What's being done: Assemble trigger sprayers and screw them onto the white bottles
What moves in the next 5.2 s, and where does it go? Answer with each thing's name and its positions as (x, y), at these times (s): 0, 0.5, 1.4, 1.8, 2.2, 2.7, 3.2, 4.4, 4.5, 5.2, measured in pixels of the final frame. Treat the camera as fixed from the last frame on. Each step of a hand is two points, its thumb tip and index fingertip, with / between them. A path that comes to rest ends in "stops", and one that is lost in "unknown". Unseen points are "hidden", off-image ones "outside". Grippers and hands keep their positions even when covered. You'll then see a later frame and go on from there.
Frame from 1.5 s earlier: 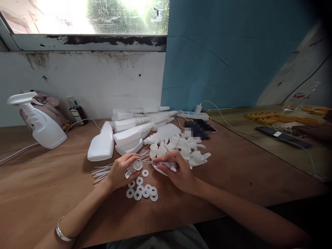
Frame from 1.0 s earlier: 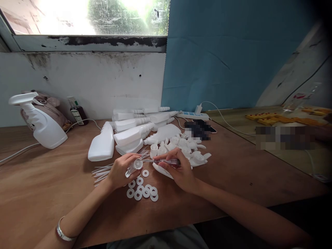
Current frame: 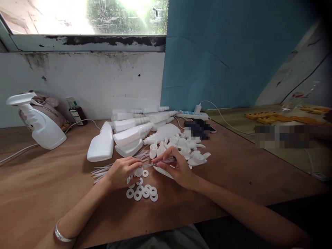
metal screwdriver: (161, 163) (160, 165) (163, 167) (162, 168) (161, 169) (160, 170) (160, 170) (160, 170) (160, 170) (160, 174)
left hand: (140, 175)/(144, 166) (141, 177)/(145, 169) (143, 175)/(143, 165) (145, 175)/(143, 165) (144, 175)/(143, 165) (145, 177)/(143, 166) (146, 178)/(144, 166) (137, 172)/(139, 166) stops
right hand: (158, 163)/(166, 162) (157, 165)/(165, 162) (162, 164)/(171, 166) (161, 166)/(169, 167) (160, 167)/(167, 169) (160, 168)/(166, 169) (160, 168)/(166, 169) (161, 168)/(166, 170) (161, 168)/(167, 170) (160, 172)/(165, 173)

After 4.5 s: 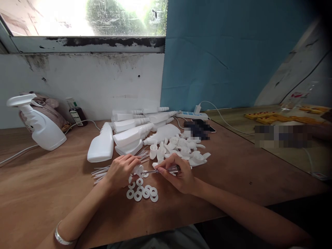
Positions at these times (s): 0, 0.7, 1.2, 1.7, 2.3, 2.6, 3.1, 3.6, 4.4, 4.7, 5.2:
metal screwdriver: (160, 170) (160, 174) (160, 178) (160, 178) (163, 177) (162, 177) (163, 176) (163, 178) (165, 177) (164, 176) (162, 182)
white ring gasket: hidden hidden (141, 182) (143, 181) (147, 181) stops
right hand: (161, 169)/(167, 170) (160, 173)/(165, 173) (157, 177)/(161, 177) (159, 177)/(162, 177) (162, 174)/(165, 175) (160, 175)/(162, 176) (162, 172)/(165, 175) (160, 176)/(163, 178) (165, 176)/(171, 182) (164, 176)/(169, 182) (161, 186)/(168, 194)

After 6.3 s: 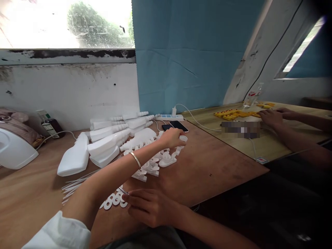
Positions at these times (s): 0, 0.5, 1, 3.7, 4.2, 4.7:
metal screwdriver: (127, 194) (129, 194) (118, 194) (110, 188) stops
white trigger sprayer head: (182, 138) (180, 144) (159, 136) hidden hidden hidden
white plastic bottle: (13, 150) (13, 150) hidden (93, 220) (83, 221) (91, 222)
white trigger sprayer head: outside outside outside (162, 203) (149, 190) (149, 192)
left hand: (184, 144)/(184, 138) (181, 151)/(184, 146) (153, 134)/(158, 127) (47, 239)/(53, 221) outside/(65, 248) (47, 242)/(58, 237)
right hand: (133, 210)/(131, 210) (133, 208)/(133, 210) (136, 208)/(131, 209) (150, 234)/(146, 184) (158, 217)/(140, 186) (145, 203)/(143, 190)

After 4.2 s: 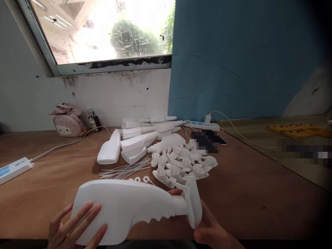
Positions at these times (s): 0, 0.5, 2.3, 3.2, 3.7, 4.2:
white plastic bottle: (119, 209) (122, 210) (109, 224) (113, 214) (78, 190) (57, 175)
white trigger sprayer head: (190, 201) (185, 201) (165, 215) (168, 205) (165, 214) (168, 210)
left hand: (94, 224)/(105, 228) (91, 215)/(99, 215) (80, 239)/(85, 199) unknown
right hand: (199, 235)/(173, 193) (179, 213)/(175, 199) (166, 247)/(169, 229) (167, 230)/(172, 217) (166, 236)/(165, 218) (167, 228)/(165, 211)

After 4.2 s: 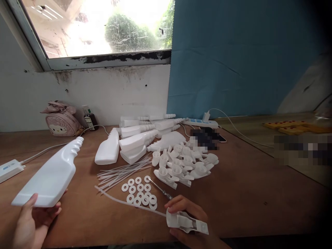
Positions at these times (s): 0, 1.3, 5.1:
white plastic bottle: (51, 178) (76, 182) (76, 182)
thin translucent dip tube: (130, 204) (128, 215) (120, 203)
left hand: (50, 187)/(56, 187) (85, 206)/(75, 203) unknown
right hand: (174, 231)/(171, 214) (170, 237)/(167, 219) outside/(153, 241)

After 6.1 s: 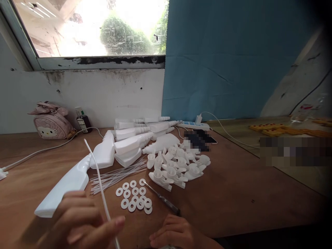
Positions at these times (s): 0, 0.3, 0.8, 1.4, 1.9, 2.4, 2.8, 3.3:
thin translucent dip tube: (102, 190) (111, 187) (93, 202) (105, 198) (105, 206) (112, 202) (112, 200) (114, 197)
left hand: (109, 219)/(115, 215) (107, 190)/(115, 191) (97, 196)/(100, 198) (102, 200)/(108, 202) (94, 217)/(104, 210) (100, 214)/(112, 208) (95, 223)/(111, 212) (96, 221)/(111, 212)

